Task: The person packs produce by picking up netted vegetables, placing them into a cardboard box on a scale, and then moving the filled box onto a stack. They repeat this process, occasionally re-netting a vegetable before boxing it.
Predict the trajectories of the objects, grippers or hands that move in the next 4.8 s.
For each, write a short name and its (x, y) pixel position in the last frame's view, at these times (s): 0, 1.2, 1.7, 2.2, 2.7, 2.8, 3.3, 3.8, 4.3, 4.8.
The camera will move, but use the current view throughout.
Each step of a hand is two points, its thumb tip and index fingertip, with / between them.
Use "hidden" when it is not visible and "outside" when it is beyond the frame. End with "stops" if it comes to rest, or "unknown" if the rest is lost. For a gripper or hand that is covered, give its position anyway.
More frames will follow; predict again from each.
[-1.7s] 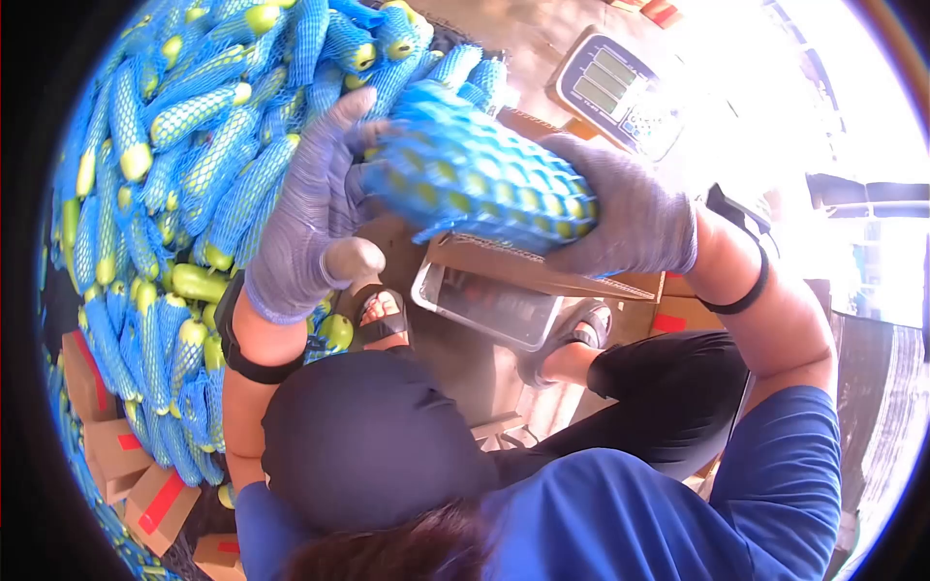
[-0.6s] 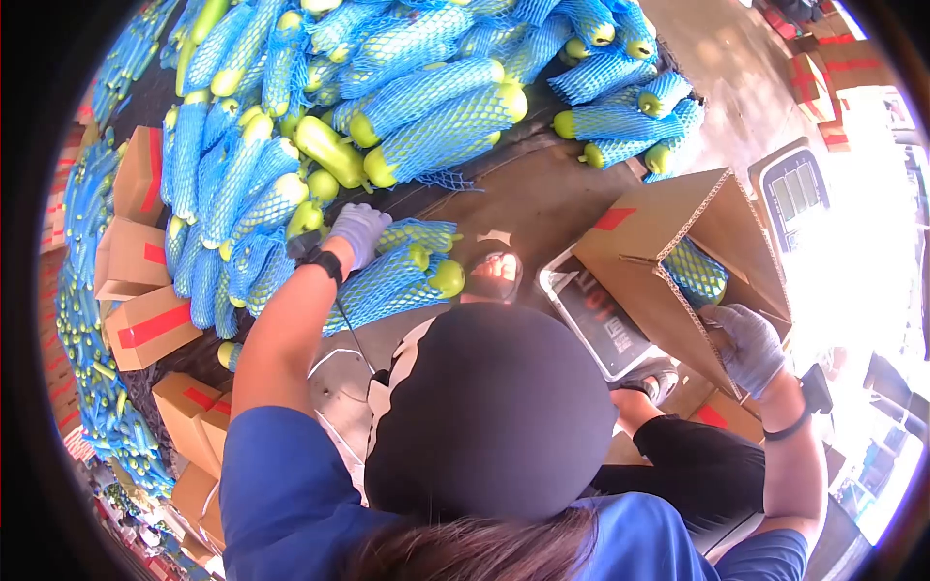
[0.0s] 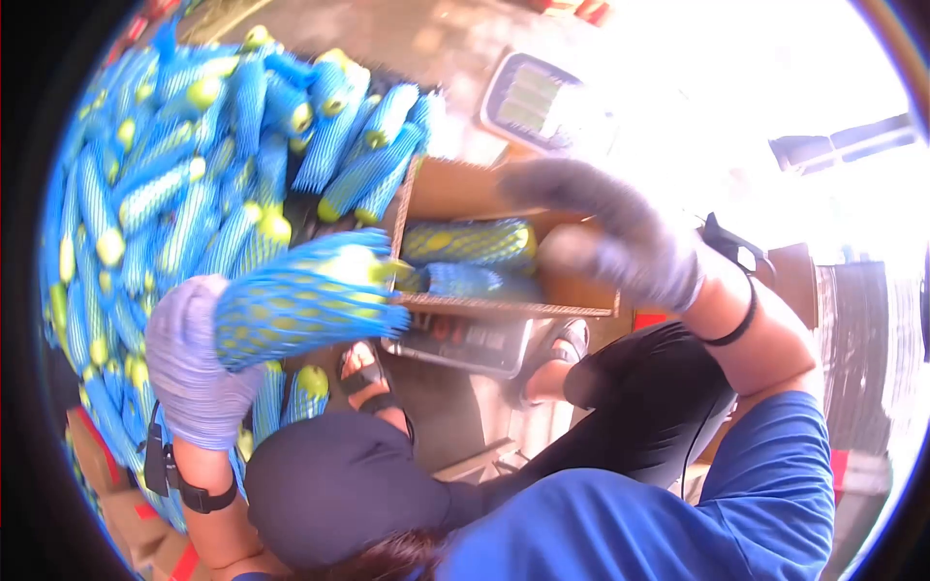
green gourd in blue net: (305, 301) (491, 251) (488, 256) (477, 248) (529, 260) (454, 301) (291, 352) (276, 347) (312, 341) (309, 333)
left hand: (243, 331)/(214, 276) (397, 225)/(386, 170) (401, 228)/(388, 170) (231, 524)/(211, 498) (259, 499)/(243, 495) (241, 485)/(224, 480) (187, 428)/(164, 423) (226, 370)/(206, 350) (312, 194)/(301, 179) (398, 144)/(382, 107)
right hand: (543, 255)/(522, 174) (540, 280)/(535, 254) (543, 277)/(549, 257) (512, 287)/(520, 232) (611, 312)/(558, 256) (532, 374)/(495, 291) (323, 378)/(318, 333) (305, 373)/(308, 339) (343, 364)/(351, 326) (349, 378)/(347, 363)

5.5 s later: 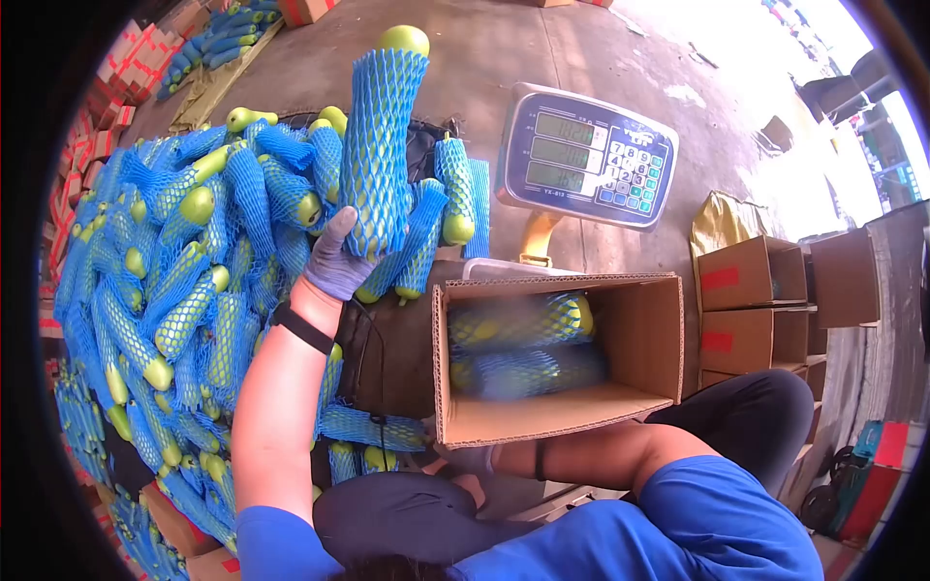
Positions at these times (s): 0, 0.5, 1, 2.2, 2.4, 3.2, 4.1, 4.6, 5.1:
open cardboard box with red tape: (557, 357) (557, 357) (557, 357) (559, 349) (559, 347) (639, 298) (842, 290) stops
green gourd in blue net: (381, 145) (495, 324) (553, 328) (553, 332) (553, 332) (553, 332) (553, 332) hidden hidden
left hand: (348, 209)/(385, 180) (514, 521)/(557, 414) (432, 337)/(406, 339) (443, 380)/(414, 404) (449, 369)/(404, 395) (548, 377)/(534, 379) (853, 264)/(847, 248) (917, 368)/(910, 338) unknown
right hand: (435, 462)/(426, 445) (609, 526)/(601, 504) (570, 382)/(560, 318) (651, 396)/(630, 355) (700, 302)/(701, 290) (709, 324)/(700, 309) (844, 355)/(847, 351) (868, 348)/(855, 341) (849, 364)/(859, 332)

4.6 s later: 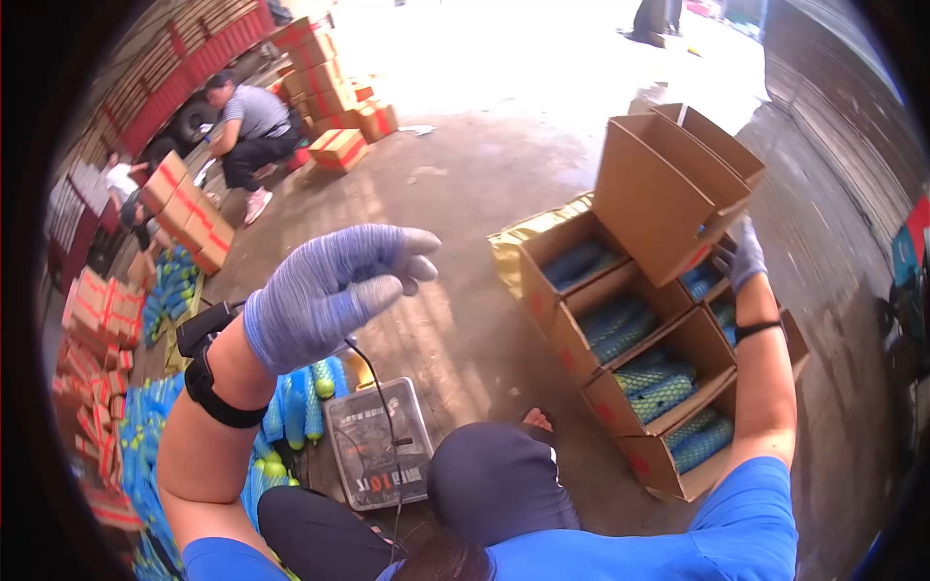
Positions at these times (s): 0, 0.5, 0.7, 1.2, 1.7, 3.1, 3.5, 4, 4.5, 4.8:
open cardboard box with red tape: hidden hidden hidden outside outside (360, 436) (361, 432) (355, 411) (350, 398) (364, 401)
green gourd in blue net: hidden hidden hidden outside outside (275, 494) (269, 503) outside outside outside
right hand: (745, 214)/(730, 223) (468, 339)/(476, 290) (308, 451)/(297, 392) (236, 529)/(218, 502) (241, 527)/(225, 514) (377, 408)/(383, 402) (378, 399)/(385, 384) (377, 381)/(389, 376) (380, 381)/(392, 367) (393, 376)/(398, 359)

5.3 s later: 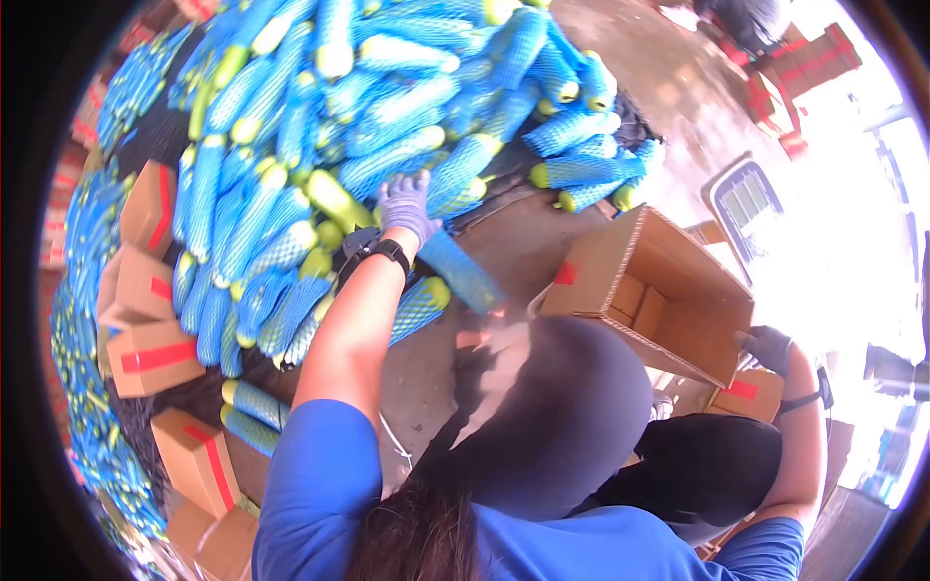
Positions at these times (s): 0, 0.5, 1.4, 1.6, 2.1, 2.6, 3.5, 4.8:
open cardboard box with red tape: (654, 295) (653, 290) (655, 271) (656, 271) (652, 276) (661, 262) (670, 259) (640, 279)
green gourd in blue net: (459, 270) (459, 270) (459, 270) (459, 270) (459, 270) (459, 270) (459, 270) (703, 211)
green gourd in blue net: (450, 174) (331, 298) (251, 432) (251, 432) (251, 432) (251, 432) hidden hidden
green gourd in blue net: (414, 309) (414, 309) (414, 309) (402, 316) (385, 345) (267, 459) (254, 433) (248, 433)
left hand: (433, 212)/(418, 167) (336, 341)/(349, 306) (312, 381)/(279, 362) (413, 340)/(404, 308) (380, 354)/(387, 321) (239, 445)/(241, 441) (244, 422)/(236, 419) (668, 287)/(696, 257)
right hand: (736, 336)/(740, 348) (736, 338)/(734, 337) (735, 320)/(735, 327) (739, 325)/(738, 330) (736, 331)/(732, 334) (740, 326)/(738, 323) (741, 326)/(742, 314) (779, 274)/(700, 197)

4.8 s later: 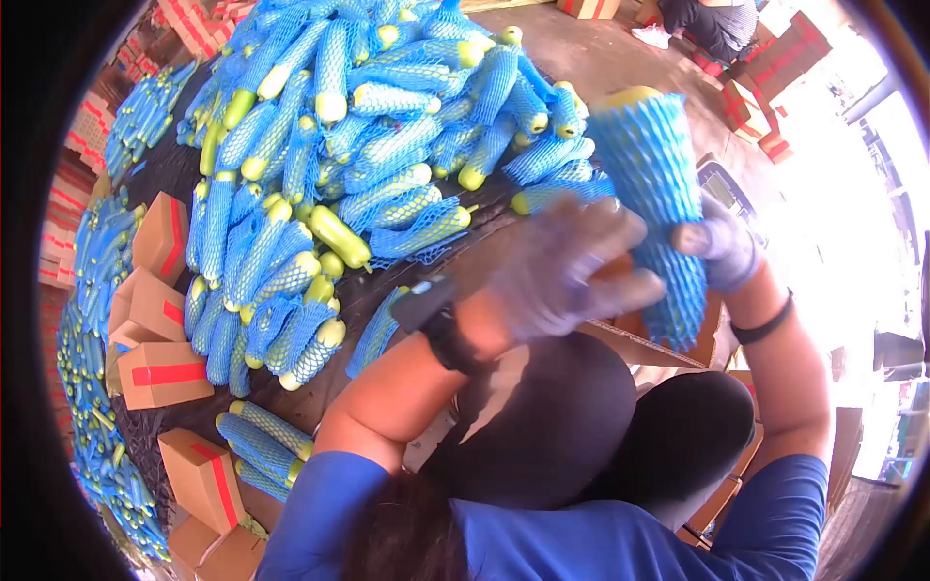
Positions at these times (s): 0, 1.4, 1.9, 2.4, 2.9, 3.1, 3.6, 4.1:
green gourd in blue net: (654, 211) (567, 309) hidden hidden hidden hidden hidden hidden
green gourd in blue net: (378, 331) (552, 230) (604, 288) (594, 304) (598, 310) hidden hidden hidden
green gourd in blue net: (300, 334) (300, 334) (305, 327) (300, 320) (280, 317) (432, 234) (638, 285) (604, 285)
left hand: (607, 272)/(621, 239) (515, 314)/(490, 218) (309, 343)/(280, 326) (325, 311)/(294, 294) (198, 349)/(209, 264) (255, 243)/(353, 123) (406, 266)/(413, 248) (287, 377)/(260, 366)
right hand: (691, 234)/(625, 190) (584, 281)/(572, 203) (611, 318)/(619, 288) (602, 330)/(614, 299) (616, 288)/(602, 261) (568, 355)/(567, 186) (659, 325)/(648, 279) (618, 313)/(626, 271)

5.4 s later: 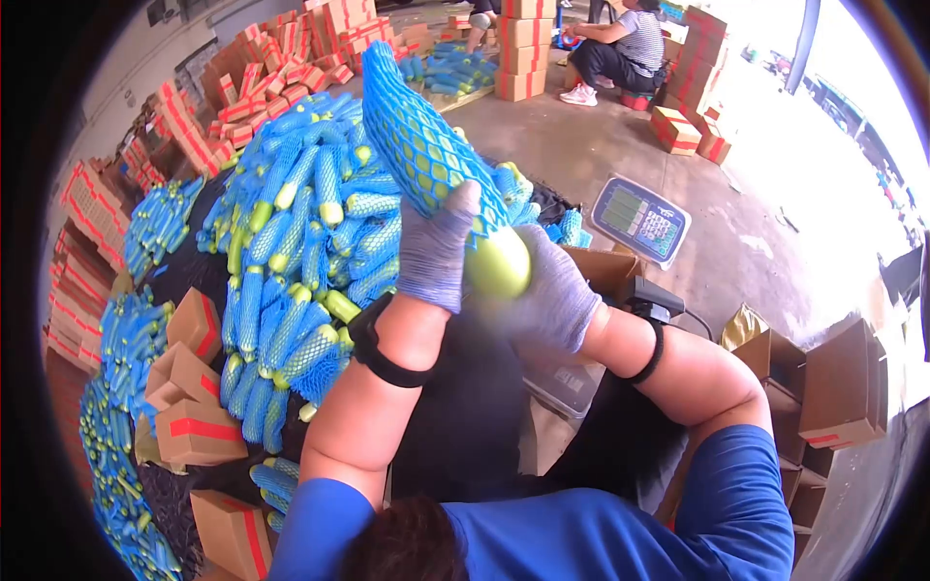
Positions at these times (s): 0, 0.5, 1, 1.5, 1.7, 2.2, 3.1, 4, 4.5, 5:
green gourd in blue net: (440, 167) (516, 133) (560, 121) (577, 117) (562, 125) (494, 225) (494, 217) (552, 150) (535, 138) (539, 159)
left hand: (473, 186)/(465, 154) (534, 180)/(498, 197) (608, 227)/(558, 232) (575, 182)/(557, 181) (570, 205)/(554, 202) (378, 196)/(441, 144) (326, 216)/(440, 149) (544, 217)/(533, 213) (564, 235)/(524, 206) (520, 235)/(530, 175)
right hand: (481, 307)/(494, 245) (527, 250)/(543, 216) (604, 243)/(575, 200) (629, 247)/(587, 182) (617, 247)/(576, 187) (543, 285)/(572, 220) (551, 304)/(551, 249) (591, 262)/(566, 203) (560, 266)/(573, 210) (585, 229)/(580, 200)

